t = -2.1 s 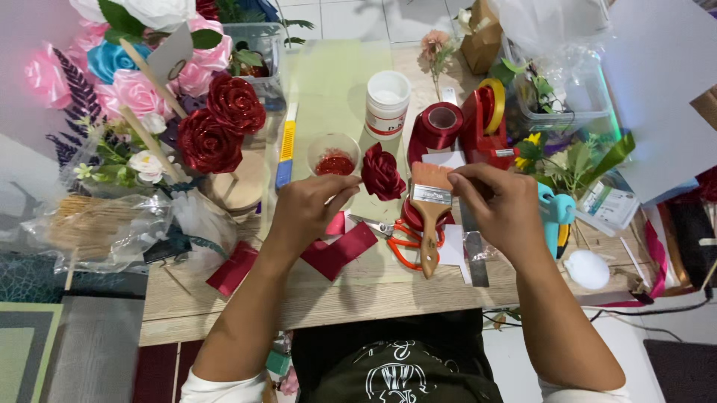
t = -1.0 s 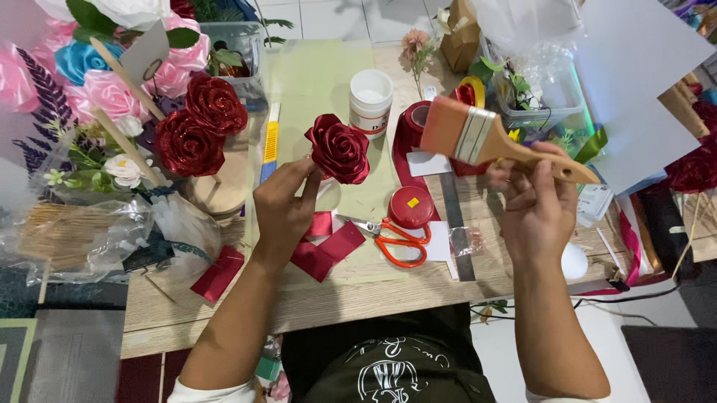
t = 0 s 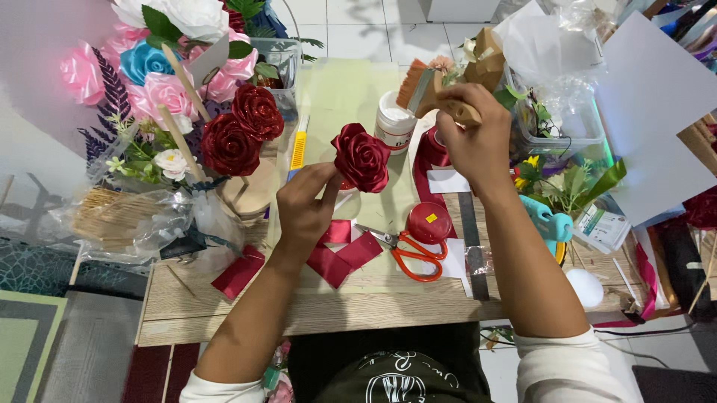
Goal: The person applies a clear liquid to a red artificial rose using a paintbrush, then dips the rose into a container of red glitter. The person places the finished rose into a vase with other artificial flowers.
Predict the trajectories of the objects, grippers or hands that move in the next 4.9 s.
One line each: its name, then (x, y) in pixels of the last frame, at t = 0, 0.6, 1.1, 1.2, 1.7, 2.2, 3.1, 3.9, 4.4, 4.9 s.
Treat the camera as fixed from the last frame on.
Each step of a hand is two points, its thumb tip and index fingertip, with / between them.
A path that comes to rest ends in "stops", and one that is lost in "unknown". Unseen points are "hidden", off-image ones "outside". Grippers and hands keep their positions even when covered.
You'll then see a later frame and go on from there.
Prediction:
wide wooden paintbrush: (437, 95) (428, 91) (433, 83) (428, 98) (433, 84) (425, 84) (437, 83) (416, 92) (434, 80) (470, 84)
right hand: (446, 112)/(438, 99) (436, 106)/(424, 95) (450, 96)/(437, 83) (439, 98)/(431, 92) (442, 83)/(437, 76) (438, 85)/(431, 81) (437, 89)/(434, 84) (418, 96)/(415, 93) (436, 83)/(434, 77) (518, 78)/(495, 83)

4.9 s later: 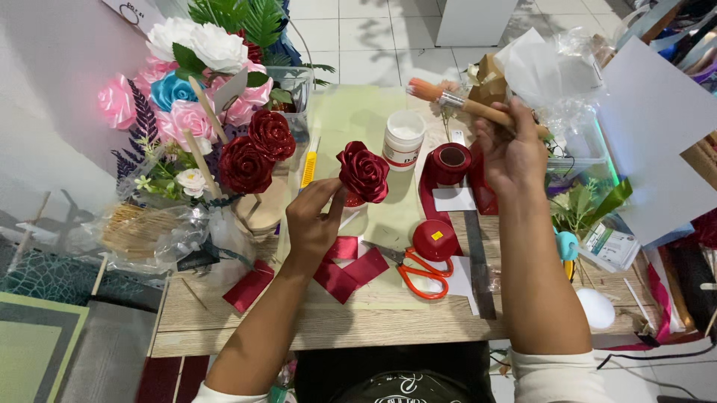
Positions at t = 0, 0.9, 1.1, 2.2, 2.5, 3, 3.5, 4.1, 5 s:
dark red satin rose: (363, 172) (370, 190) (368, 197) (365, 195) (364, 194) (363, 189) (348, 189) (358, 183) (343, 187)
wide wooden paintbrush: (473, 107) (478, 164) (447, 188) (444, 192) (446, 200) (471, 187) (448, 215) (453, 208) (474, 176)
left hand: (342, 189)/(353, 181) (349, 193)/(357, 191) (349, 195)/(360, 194) (345, 194)/(356, 191) (344, 191)/(352, 188) (343, 193)/(354, 187) (333, 195)/(342, 191) (338, 191)/(350, 187) (327, 200)/(347, 184)
right hand: (518, 102)/(497, 106) (505, 188)/(499, 175) (472, 209)/(476, 196) (466, 211)/(462, 201) (469, 214)/(462, 207) (505, 211)/(491, 199) (483, 218)/(469, 212) (480, 223)/(464, 230) (512, 201)/(496, 189)

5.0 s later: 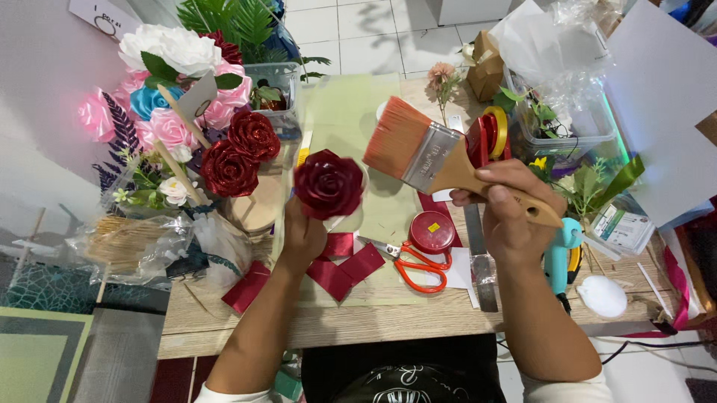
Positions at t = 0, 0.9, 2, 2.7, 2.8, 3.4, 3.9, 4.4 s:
dark red satin rose: (329, 184) (353, 196) (337, 195) (356, 201) (357, 202) (359, 206) (360, 205) (353, 207)
wide wooden paintbrush: (455, 166) (448, 204) (434, 209) (421, 182) (442, 164) (453, 172) (446, 172) (441, 197)
left hand: (313, 198)/(333, 180) (342, 207)/(344, 208) (317, 207)/(330, 207) (337, 212)/(354, 213) (337, 212)/(350, 219) (337, 211)/(344, 228) (340, 212)/(343, 225) (334, 209)/(343, 225)
right hand: (495, 190)/(480, 177) (489, 217)/(472, 210) (465, 213)/(456, 210) (443, 201)/(437, 194) (467, 191)/(455, 178) (490, 186)/(477, 181) (472, 190)/(464, 185) (466, 203)/(458, 199)

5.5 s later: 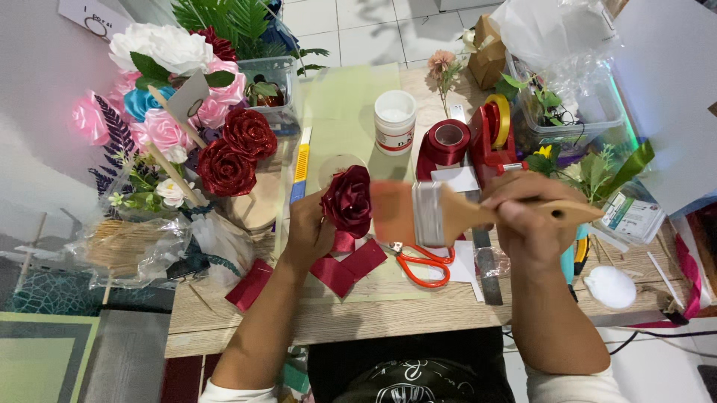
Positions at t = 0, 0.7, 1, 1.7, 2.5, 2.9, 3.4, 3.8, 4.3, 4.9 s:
dark red satin rose: (347, 200) (359, 199) (358, 204) (360, 206) (340, 206) (332, 205) (338, 207) stops
wide wooden paintbrush: (462, 213) (436, 166) (423, 182) (446, 166) (418, 218) (429, 215) (438, 200) (441, 179) (436, 222) (429, 226)
right hand: (508, 209)/(495, 205) (465, 191)/(456, 182) (454, 203)/(443, 197) (478, 194)/(470, 188) (457, 222)/(447, 223) (473, 205)/(462, 207) (472, 211)/(464, 209) (476, 209)/(465, 207) (479, 223)/(462, 224) (470, 225)/(466, 234)

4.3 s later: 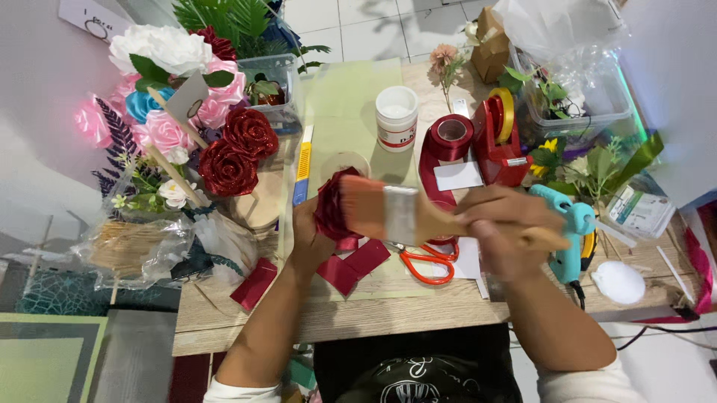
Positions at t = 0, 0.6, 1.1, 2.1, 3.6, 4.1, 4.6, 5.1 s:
dark red satin rose: (338, 204) (340, 203) (353, 207) (353, 205) (358, 199) (348, 176) (344, 176) (335, 185)
wide wooden paintbrush: (435, 219) (428, 223) (456, 167) (460, 180) (469, 151) (431, 89) (424, 82) (463, 142)
left hand: (334, 205)/(340, 217) (329, 204)/(339, 226) (334, 206)/(338, 235) (333, 206)/(331, 236) (346, 211)/(347, 218) (334, 188)/(337, 202) (332, 189)/(334, 202) (324, 199)/(336, 203)
right hand: (478, 219)/(462, 221) (469, 221)/(466, 231) (505, 187)/(488, 184) (517, 201)/(497, 196) (520, 156)/(507, 156) (433, 83)/(436, 80) (424, 78)/(423, 76) (523, 147)/(513, 153)

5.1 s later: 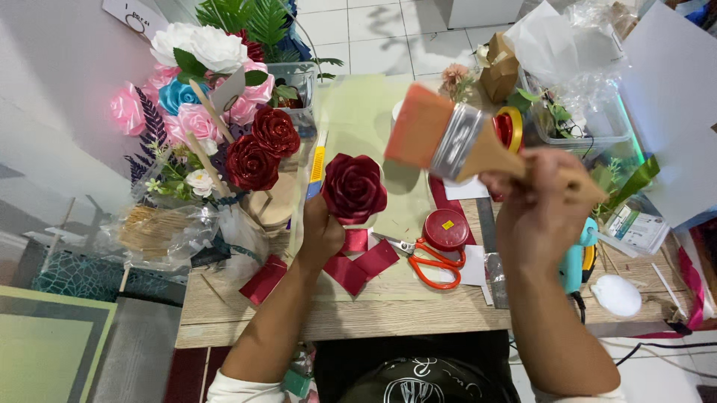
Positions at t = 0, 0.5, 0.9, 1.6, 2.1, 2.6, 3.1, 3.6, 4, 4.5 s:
wide wooden paintbrush: (484, 150) (462, 174) (449, 208) (455, 228) (456, 223) (474, 190) (459, 196) (444, 213) (445, 216) (467, 185)
left hand: (342, 199)/(354, 204) (354, 200)/(358, 193) (351, 200)/(356, 201) (349, 203)/(354, 193) (346, 199)/(347, 185) (337, 197)/(360, 209) (331, 196)/(358, 189) (331, 199)/(356, 193) (334, 195)/(355, 188) (333, 196)/(358, 203)
right hand: (541, 156)/(529, 162) (497, 200)/(495, 197) (489, 225)/(480, 223) (494, 238)/(490, 241) (499, 243)/(490, 245) (507, 216)/(503, 216) (484, 210)/(481, 217) (469, 225)/(466, 231) (469, 237)/(465, 240) (492, 215)/(486, 212)

